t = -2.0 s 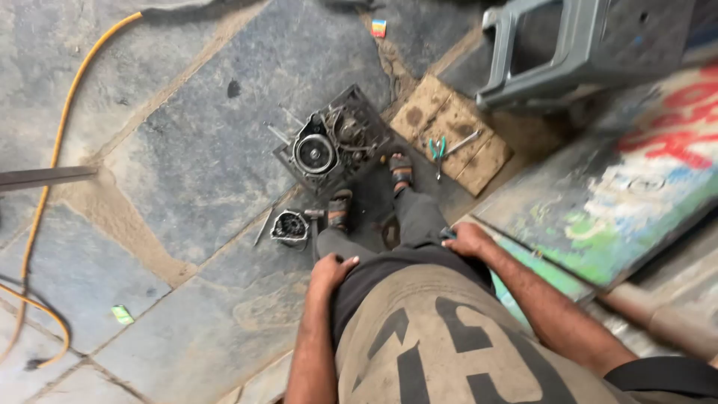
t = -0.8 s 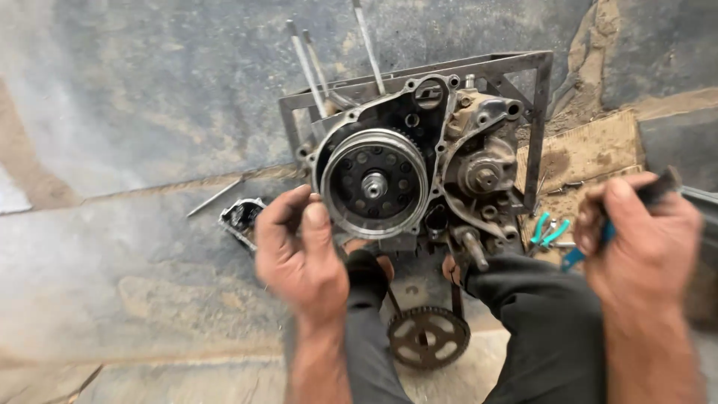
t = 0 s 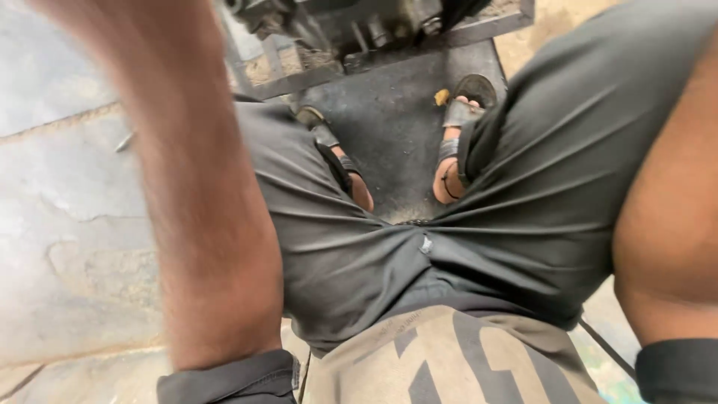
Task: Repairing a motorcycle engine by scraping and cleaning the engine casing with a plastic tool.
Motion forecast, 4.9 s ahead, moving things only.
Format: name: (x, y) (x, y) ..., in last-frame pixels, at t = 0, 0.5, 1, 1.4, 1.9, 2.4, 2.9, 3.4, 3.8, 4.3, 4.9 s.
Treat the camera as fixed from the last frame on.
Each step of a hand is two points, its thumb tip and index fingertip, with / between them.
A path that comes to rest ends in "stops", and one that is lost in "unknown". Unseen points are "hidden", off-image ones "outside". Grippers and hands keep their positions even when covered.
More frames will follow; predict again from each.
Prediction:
left hand: (219, 24)/outside (436, 302)/(425, 284) (425, 290)/(417, 269) (400, 263)/(388, 220) (396, 270)/(417, 234) (410, 242)/(420, 240) (406, 188)/(418, 172) outside outside outside outside
right hand: outside (466, 3)/(463, 19) (461, 27)/(462, 38) (456, 35)/(459, 42) (465, 43)/(469, 44) unknown

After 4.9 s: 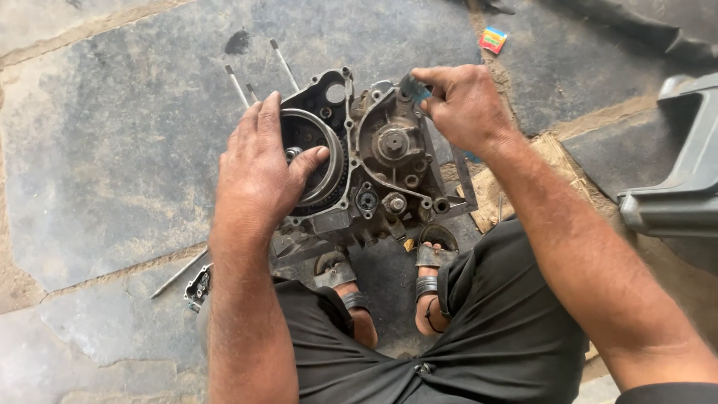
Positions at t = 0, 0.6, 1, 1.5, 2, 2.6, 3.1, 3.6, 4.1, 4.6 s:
blue flat scraper blade: (438, 110) (434, 118) (431, 114) (427, 110) (420, 118) (424, 123) (440, 122) (428, 116) (440, 96) (439, 21)
left hand: (326, 155)/(269, 98) (330, 160)/(268, 96) (333, 166)/(268, 99) (333, 167)/(267, 101) (329, 167)/(267, 105) (329, 168)/(266, 106) (329, 169)/(268, 108) (327, 169)/(267, 109) stops
right hand: (428, 105)/(418, 75) (426, 100)/(412, 75) (427, 101)/(412, 78) (424, 102)/(410, 80) (413, 109)/(402, 85) (419, 114)/(409, 94) (429, 100)/(420, 74) (420, 99)/(408, 78) (436, 69)/(431, 36) (428, 46)/(430, 51)

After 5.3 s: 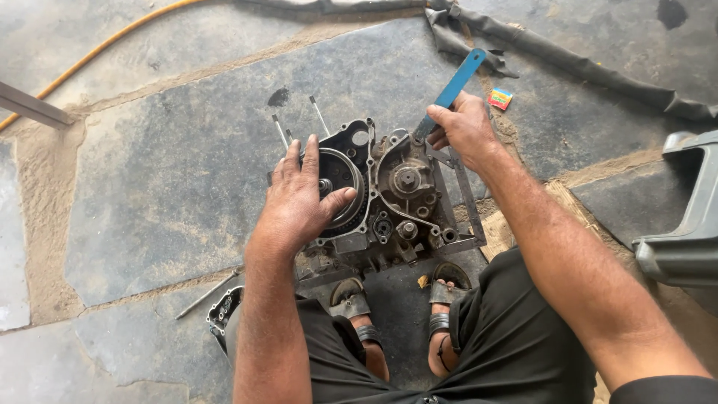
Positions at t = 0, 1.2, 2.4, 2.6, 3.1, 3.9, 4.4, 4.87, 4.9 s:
blue flat scraper blade: (448, 97) (428, 102) (460, 106) (462, 107) (449, 102) (418, 126) (419, 141) (489, 143) (484, 154)
right hand: (431, 109)/(434, 110) (421, 120)/(428, 118) (441, 114)/(444, 118) (439, 113)/(442, 118) (429, 119)/(432, 127) (414, 138)/(417, 141) (412, 155)/(410, 155) (468, 167)/(466, 167) (465, 172)/(464, 174)

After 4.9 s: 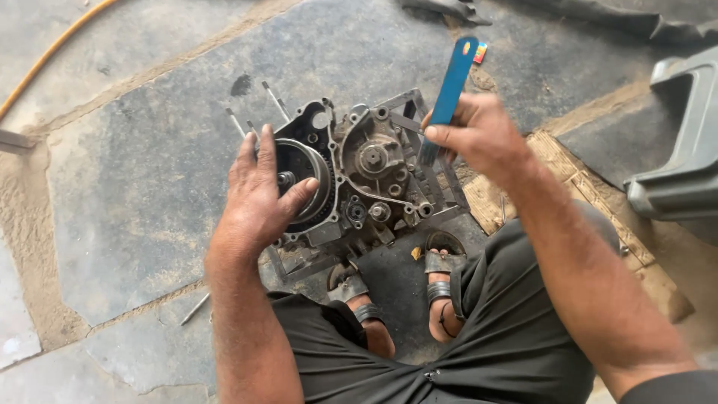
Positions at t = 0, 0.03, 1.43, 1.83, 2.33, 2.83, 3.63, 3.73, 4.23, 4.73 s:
blue flat scraper blade: (448, 101) (444, 113) (420, 134) (431, 117) (460, 176) (470, 187) (472, 188) (461, 183) (454, 155) (453, 159)
right hand: (429, 131)/(428, 132) (428, 137)/(428, 139) (409, 165)/(406, 168) (422, 152)/(425, 155) (429, 179)/(434, 175) (438, 181)/(436, 173) (440, 181)/(439, 171) (433, 181)/(432, 174) (427, 163)/(425, 154) (430, 160)/(428, 156)

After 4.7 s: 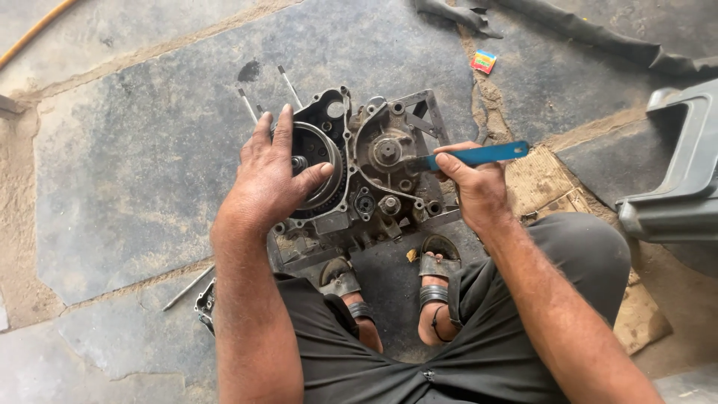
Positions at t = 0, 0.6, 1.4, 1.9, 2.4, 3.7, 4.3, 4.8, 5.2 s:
blue flat scraper blade: (467, 158) (453, 150) (445, 150) (448, 154) (456, 183) (423, 190) (417, 188) (408, 125) (408, 163)
right hand: (444, 158)/(442, 154) (425, 148)/(422, 153) (422, 148)/(414, 153) (416, 150)/(410, 153) (432, 184)/(427, 173) (393, 194)/(394, 180) (392, 191)/(391, 180) (385, 140)/(377, 130) (385, 159)/(376, 154)

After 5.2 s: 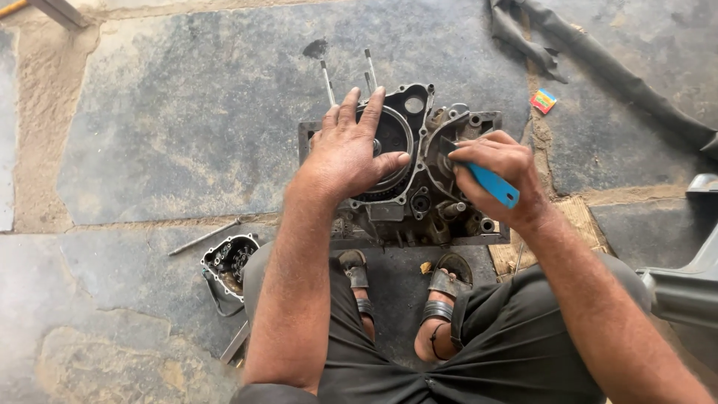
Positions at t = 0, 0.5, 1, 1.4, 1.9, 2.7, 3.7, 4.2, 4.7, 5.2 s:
blue flat scraper blade: (482, 174) (491, 165) (484, 180) (486, 172) (483, 164) (499, 134) (486, 130) (474, 147) (458, 146) (495, 153)
right hand: (461, 164)/(453, 157) (465, 164)/(460, 158) (460, 165)/(454, 169) (466, 168)/(456, 167) (465, 170)/(454, 174) (479, 134)/(477, 134) (467, 134)/(468, 145) (456, 155)/(461, 166) (445, 149)/(454, 168) (467, 142)/(462, 143)

